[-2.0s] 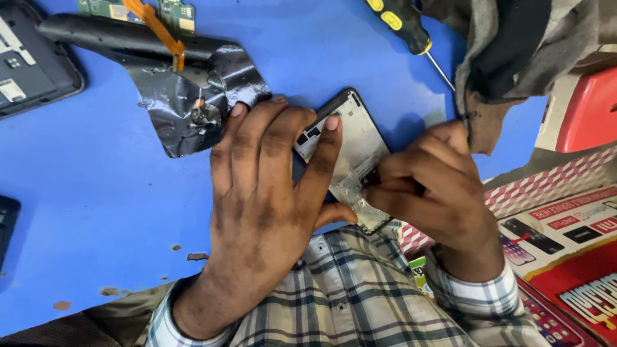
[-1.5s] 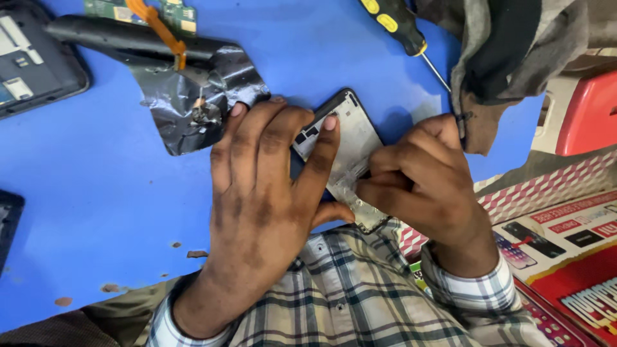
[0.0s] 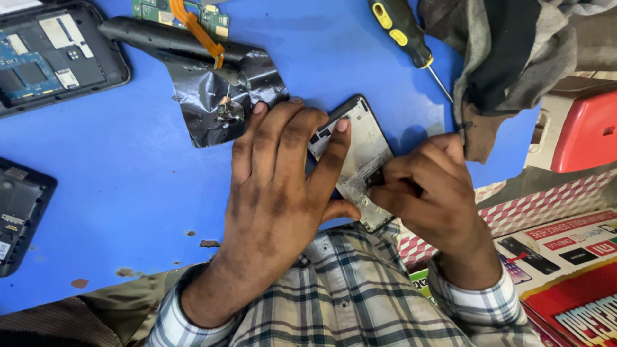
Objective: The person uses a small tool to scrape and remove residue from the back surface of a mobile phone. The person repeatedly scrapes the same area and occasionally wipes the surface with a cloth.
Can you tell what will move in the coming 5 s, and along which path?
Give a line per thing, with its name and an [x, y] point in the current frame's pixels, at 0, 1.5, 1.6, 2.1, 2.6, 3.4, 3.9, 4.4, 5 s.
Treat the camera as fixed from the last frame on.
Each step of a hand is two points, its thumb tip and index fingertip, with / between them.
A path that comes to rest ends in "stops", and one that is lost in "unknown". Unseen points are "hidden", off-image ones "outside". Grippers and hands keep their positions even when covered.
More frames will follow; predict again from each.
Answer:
right hand: [375, 198]/[372, 191] [410, 187]/[406, 180] [418, 172]/[416, 167] [392, 182]/[391, 176] [391, 180]/[389, 169] [389, 187]/[383, 174] [390, 184]/[386, 175] [395, 179]/[388, 171] [397, 176]/[391, 169]

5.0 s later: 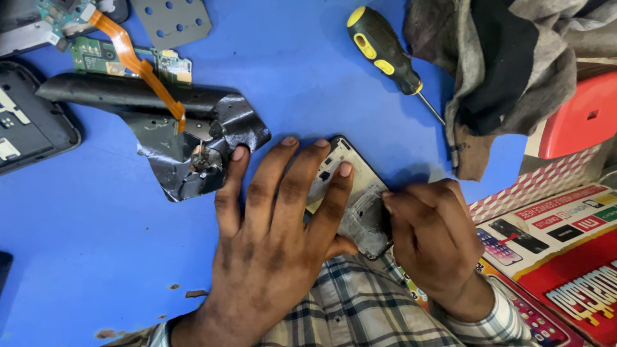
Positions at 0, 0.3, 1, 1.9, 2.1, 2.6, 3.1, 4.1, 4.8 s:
left hand: [358, 251]/[345, 168] [357, 250]/[344, 167] [357, 248]/[345, 169] [353, 249]/[342, 169] [353, 248]/[342, 170] [353, 248]/[344, 170] [351, 251]/[342, 170] [352, 246]/[341, 167] [343, 238]/[339, 169]
right hand: [396, 201]/[391, 198] [389, 205]/[385, 197] [384, 205]/[384, 200] [380, 210]/[378, 205] [392, 201]/[390, 201] [385, 206]/[386, 202] [389, 205]/[389, 204] [380, 210]/[378, 206] [380, 211]/[373, 208]

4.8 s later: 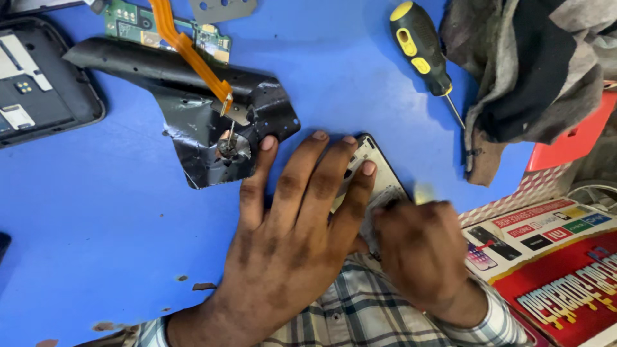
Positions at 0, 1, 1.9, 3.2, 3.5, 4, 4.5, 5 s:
phone body with silver metal back: [376, 195] [370, 195] [370, 200] [408, 194] [402, 194] [406, 209] [415, 210] [399, 211]
grey and black cloth: [524, 77] [524, 77] [524, 77] [524, 77] [524, 77] [524, 77] [524, 77] [595, 100]
left hand: [358, 236]/[361, 166] [354, 228]/[359, 166] [362, 250]/[360, 170] [394, 252]/[390, 169] [392, 248]/[388, 161] [382, 258]/[395, 176] [382, 251]/[413, 167] [361, 235]/[420, 159]
right hand: [391, 211]/[387, 207] [388, 211]/[383, 205] [399, 203]/[401, 195] [478, 185]/[473, 197] [449, 168]/[453, 171] [510, 201]/[512, 198] [514, 151]/[597, 129] outside

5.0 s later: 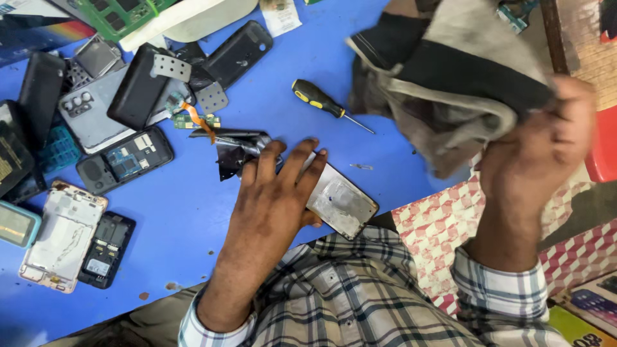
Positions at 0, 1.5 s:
grey and black cloth: [448, 82] [421, 194]
left hand: [318, 225]/[321, 153] [389, 251]/[399, 189]
right hand: [527, 108]/[531, 83] [404, 221]/[410, 213]

